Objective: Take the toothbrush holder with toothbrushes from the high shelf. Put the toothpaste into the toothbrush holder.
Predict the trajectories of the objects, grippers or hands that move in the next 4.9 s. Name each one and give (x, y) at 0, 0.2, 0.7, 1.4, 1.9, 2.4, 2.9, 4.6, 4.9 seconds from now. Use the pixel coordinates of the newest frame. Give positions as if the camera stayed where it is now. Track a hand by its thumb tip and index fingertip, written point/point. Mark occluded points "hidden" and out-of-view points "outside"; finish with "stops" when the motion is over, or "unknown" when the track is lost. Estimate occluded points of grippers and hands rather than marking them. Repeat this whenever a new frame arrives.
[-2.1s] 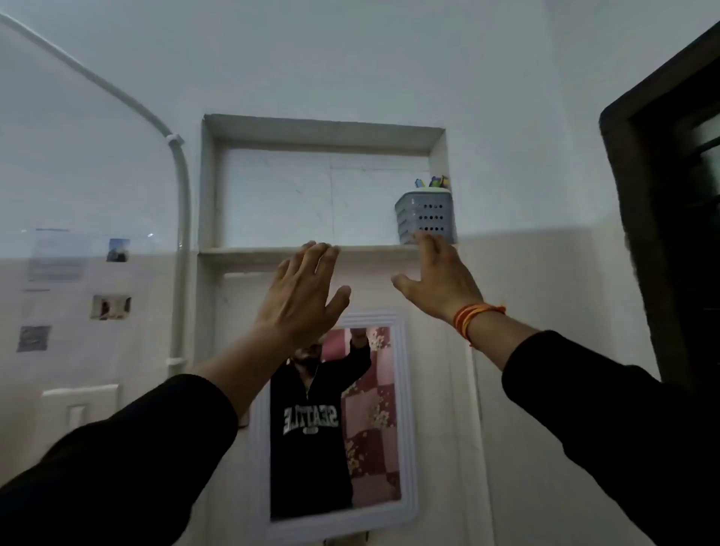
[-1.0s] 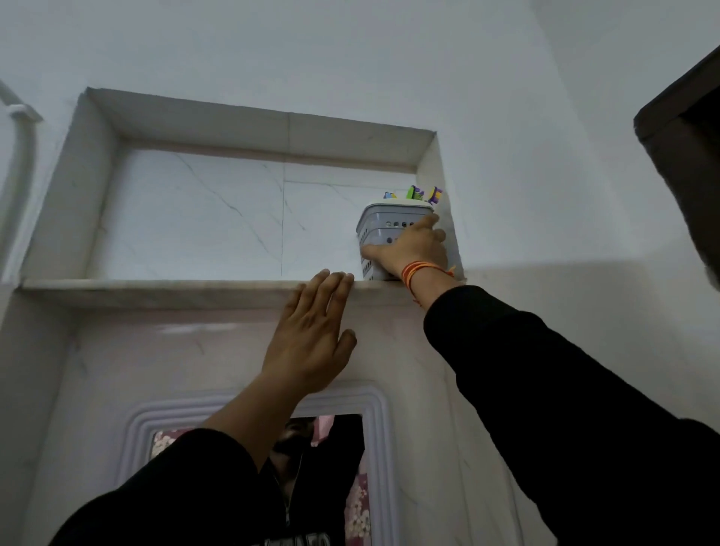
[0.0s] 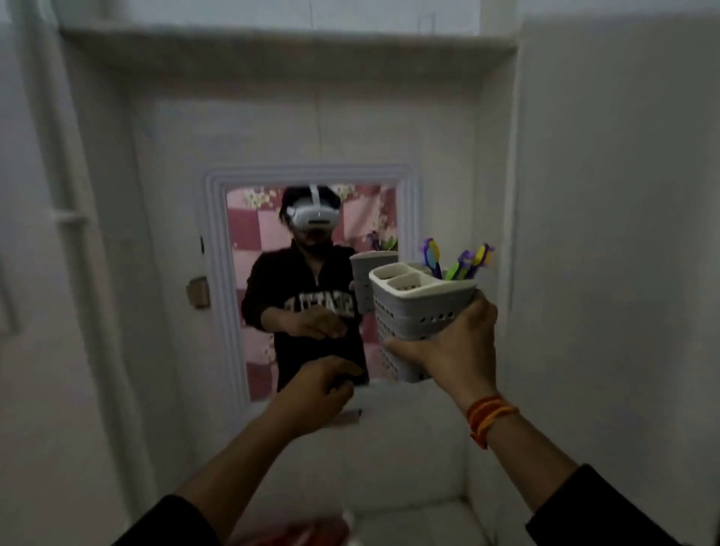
grey toothbrush holder with toothbrushes: (421, 315) (417, 436) outside outside outside stops
large red toothpaste tube with white cap: (321, 534) (321, 534) outside (347, 519) (419, 532) outside stops
left hand: (349, 383)/(360, 369) (346, 493)/(356, 485) outside/(339, 542) (364, 540)/(356, 514) (423, 531)/(430, 517) outside/(308, 536) (317, 541)/(322, 536) (314, 541)/(313, 542) outside
right hand: (385, 344)/(459, 289) (380, 472)/(447, 416) outside outside outside outside outside outside outside

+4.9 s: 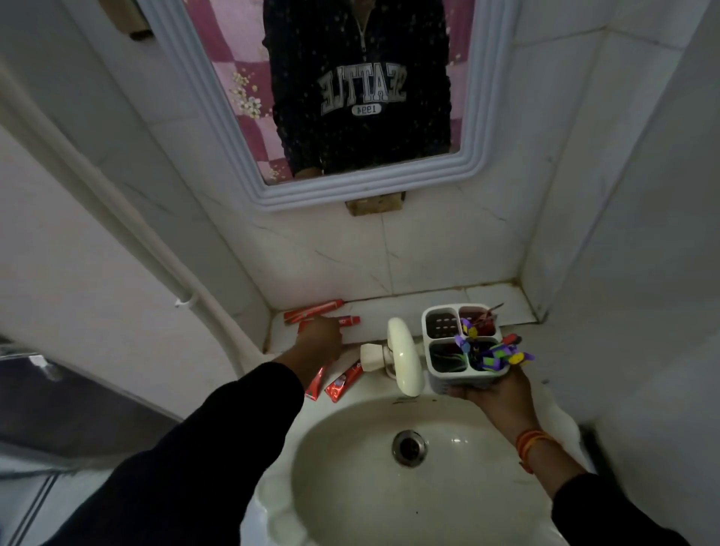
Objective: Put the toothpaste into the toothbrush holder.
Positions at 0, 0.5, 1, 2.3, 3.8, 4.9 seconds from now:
slim red toothpaste tube: (317, 378) (389, 302) (452, 360) (447, 359) hidden hidden
short red toothpaste tube: (344, 381) (344, 381) (344, 381) (345, 391) (448, 323) (447, 359)
left hand: (336, 339)/(339, 331) (395, 307)/(392, 292) (471, 341)/(445, 335) (345, 390)/(338, 369) (456, 306)/(454, 301) (346, 330)/(344, 322)
right hand: (449, 400)/(466, 356) (461, 388)/(468, 356) (451, 385)/(467, 356) (456, 397)/(470, 356) (456, 397)/(474, 356) (445, 394)/(468, 352)

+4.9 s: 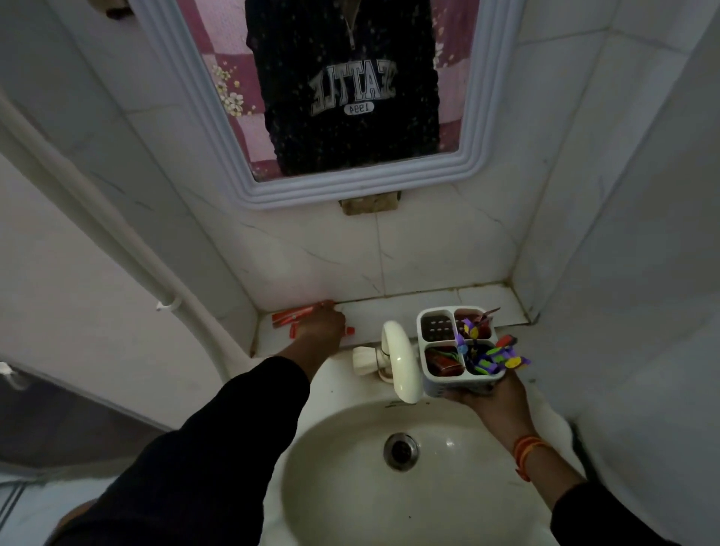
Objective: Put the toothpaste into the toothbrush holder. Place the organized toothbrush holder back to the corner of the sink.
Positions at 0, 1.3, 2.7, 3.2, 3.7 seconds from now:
grey toothbrush holder with toothbrushes: (460, 350) (460, 349) hidden (482, 302) (494, 287)
small red toothpaste tube: (322, 331) (440, 330) hidden hidden hidden
flattened red toothpaste tube: (300, 313) (299, 313) (481, 264) stops
left hand: (338, 333)/(335, 324) (329, 326)/(326, 305) (412, 298)/(411, 298) (452, 273)/(448, 279) (463, 268)/(461, 270)

